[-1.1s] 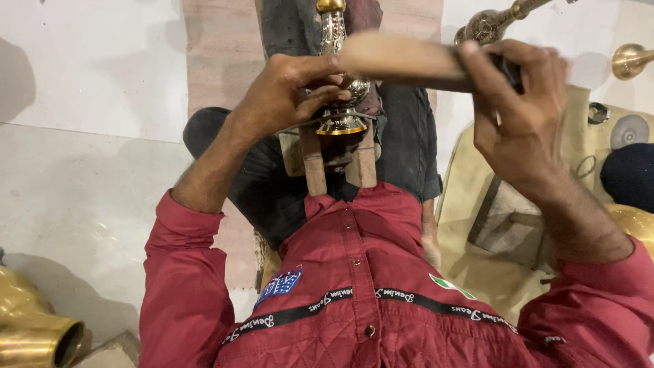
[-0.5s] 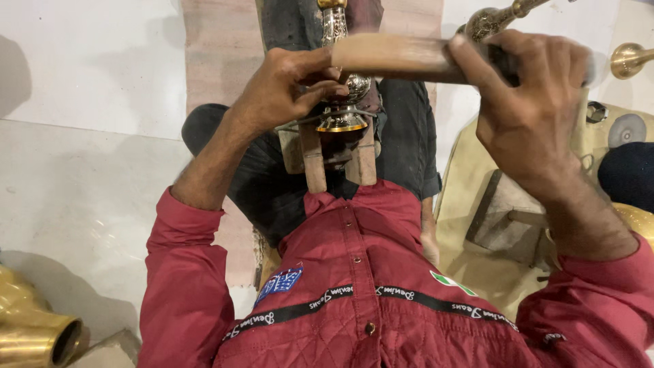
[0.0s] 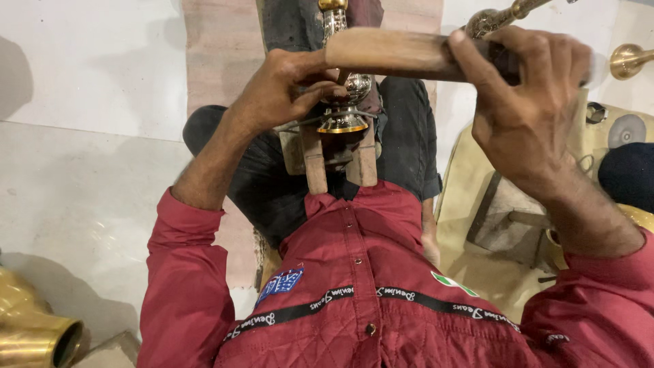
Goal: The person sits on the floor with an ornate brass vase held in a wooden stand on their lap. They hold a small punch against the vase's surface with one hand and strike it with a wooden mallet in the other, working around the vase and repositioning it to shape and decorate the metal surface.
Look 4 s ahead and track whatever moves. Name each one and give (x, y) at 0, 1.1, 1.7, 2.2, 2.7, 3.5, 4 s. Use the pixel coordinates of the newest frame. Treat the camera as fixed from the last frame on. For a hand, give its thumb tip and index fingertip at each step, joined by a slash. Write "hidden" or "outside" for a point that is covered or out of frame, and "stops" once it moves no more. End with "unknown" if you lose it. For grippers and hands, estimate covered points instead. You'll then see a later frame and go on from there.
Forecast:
wooden mallet stick: (450, 57) (444, 53) (444, 54) (446, 52) (422, 51) (411, 50) (424, 49)
left hand: (336, 87)/(346, 70) (331, 87)/(341, 70) (328, 89)/(336, 67) (328, 88)/(334, 74) (327, 89)/(335, 74) (325, 89)/(330, 74) (322, 90)/(330, 76)
right hand: (494, 74)/(461, 47) (485, 70)/(453, 41) (480, 73)/(443, 50) (476, 69)/(429, 44) (469, 62)/(432, 37) (458, 62)/(420, 36) (448, 55)/(404, 36)

